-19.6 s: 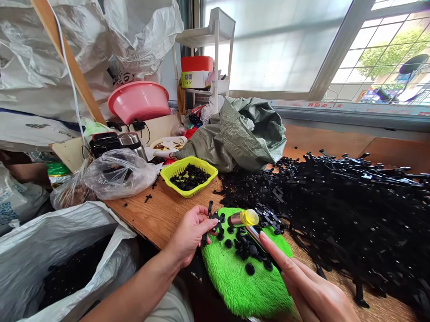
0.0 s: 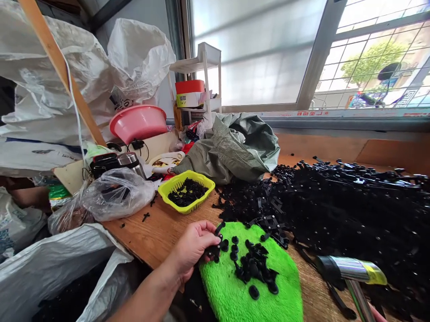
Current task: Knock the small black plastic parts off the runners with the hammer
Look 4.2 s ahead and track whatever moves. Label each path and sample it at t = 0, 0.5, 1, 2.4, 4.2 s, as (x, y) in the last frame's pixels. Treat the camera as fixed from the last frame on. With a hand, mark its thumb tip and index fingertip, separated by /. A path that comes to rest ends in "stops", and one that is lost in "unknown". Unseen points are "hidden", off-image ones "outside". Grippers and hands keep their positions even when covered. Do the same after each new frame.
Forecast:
black plastic runner with small round parts: (215, 241) (214, 240) (214, 239) (225, 231) (215, 247)
left hand: (220, 240)/(216, 234) (218, 239)/(215, 235) (218, 241)/(214, 235) (235, 228)/(225, 221) (225, 238)/(227, 242)

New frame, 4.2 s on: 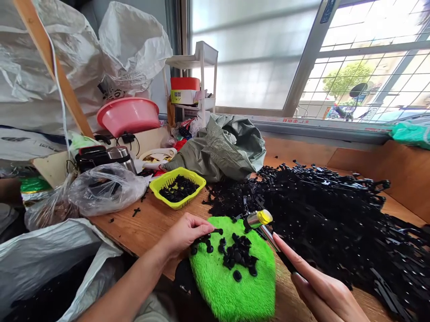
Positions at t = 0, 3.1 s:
black plastic runner with small round parts: (206, 238) (211, 226)
left hand: (215, 229)/(216, 233) (222, 229)/(210, 222)

